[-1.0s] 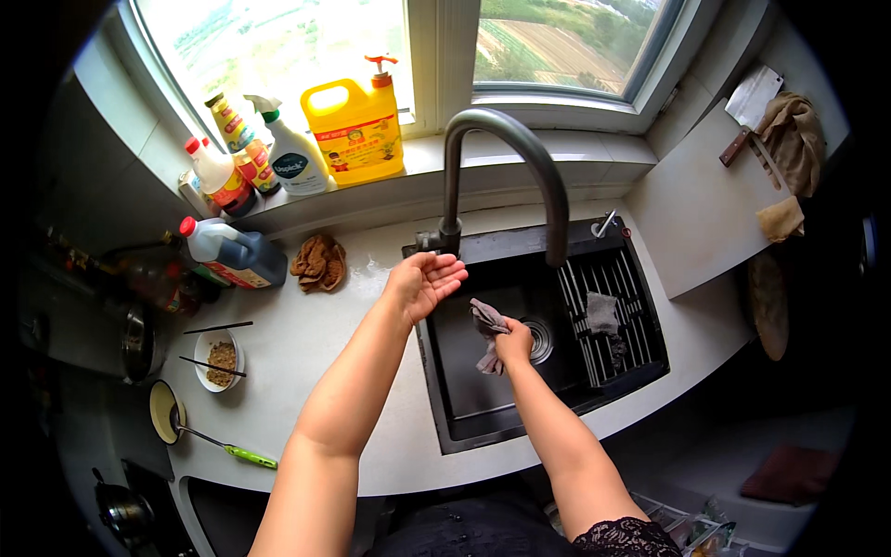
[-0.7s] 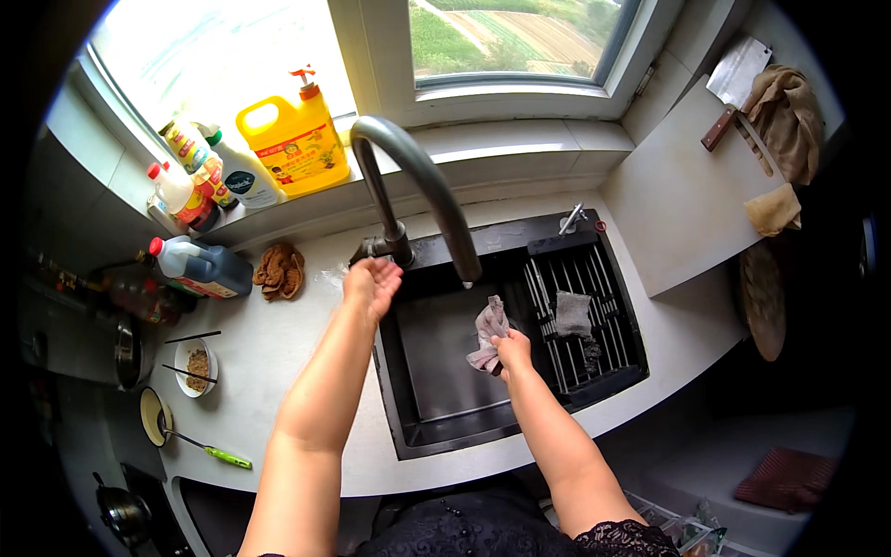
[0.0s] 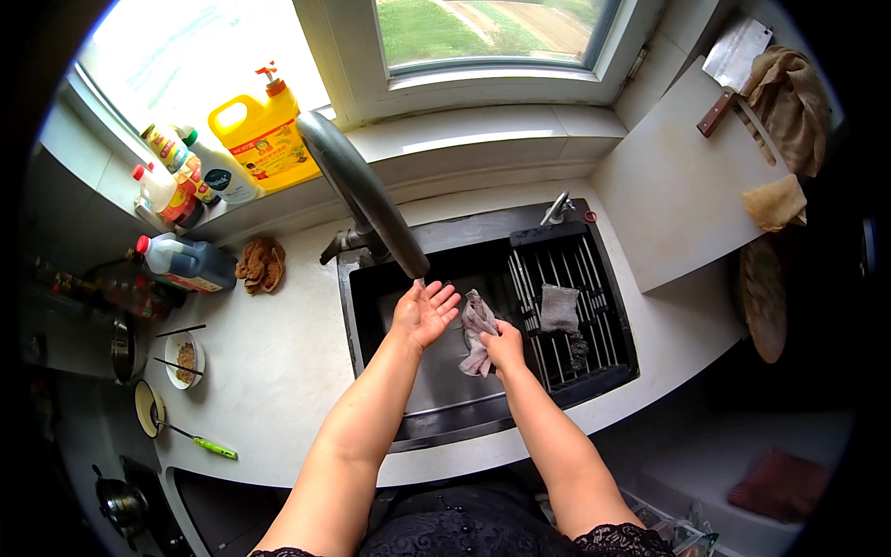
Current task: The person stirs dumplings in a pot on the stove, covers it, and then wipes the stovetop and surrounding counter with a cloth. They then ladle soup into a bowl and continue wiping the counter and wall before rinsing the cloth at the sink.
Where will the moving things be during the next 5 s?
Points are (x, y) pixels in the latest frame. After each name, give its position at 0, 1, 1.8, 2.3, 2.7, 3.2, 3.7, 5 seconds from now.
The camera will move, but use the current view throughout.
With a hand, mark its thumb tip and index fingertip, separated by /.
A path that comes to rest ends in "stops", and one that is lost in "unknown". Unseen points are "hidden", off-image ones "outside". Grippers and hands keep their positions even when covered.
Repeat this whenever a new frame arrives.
grey-pink dishcloth: (476, 331) (432, 313) (416, 314) (428, 312) (428, 312) (438, 313) (427, 325) (442, 310)
left hand: (417, 279)/(440, 282) (426, 293)/(427, 293) (436, 334)/(430, 307) (360, 284)/(328, 273) (372, 266)/(337, 265) (427, 294)/(436, 294) (399, 290)/(419, 303) (416, 303)/(430, 308)
right hand: (481, 335)/(480, 323) (435, 320)/(434, 301) (438, 295)/(431, 305) (432, 308)/(431, 295) (434, 303)/(430, 293) (455, 285)/(430, 295) (422, 299)/(422, 310) (463, 283)/(447, 291)

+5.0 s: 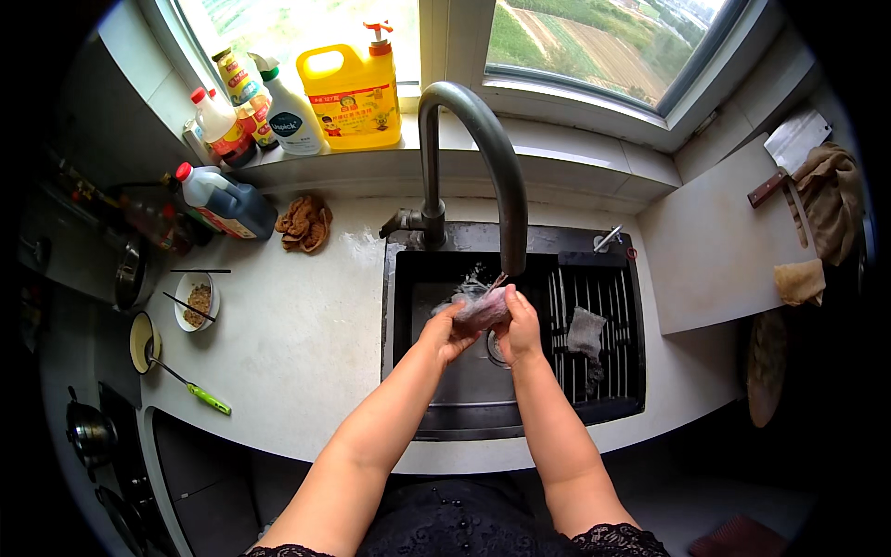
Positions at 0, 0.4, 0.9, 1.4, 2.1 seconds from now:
grey-pink dishcloth: (482, 309) (470, 322) (471, 306) (467, 320) (465, 355)
left hand: (456, 297)/(466, 305) (454, 320)/(461, 322) (445, 307)/(429, 279) (420, 264)/(391, 235) (446, 333)/(476, 352)
right hand: (513, 288)/(495, 292) (497, 303)/(479, 308) (486, 288)/(498, 290) (476, 301)/(486, 284) (457, 335)/(458, 329)

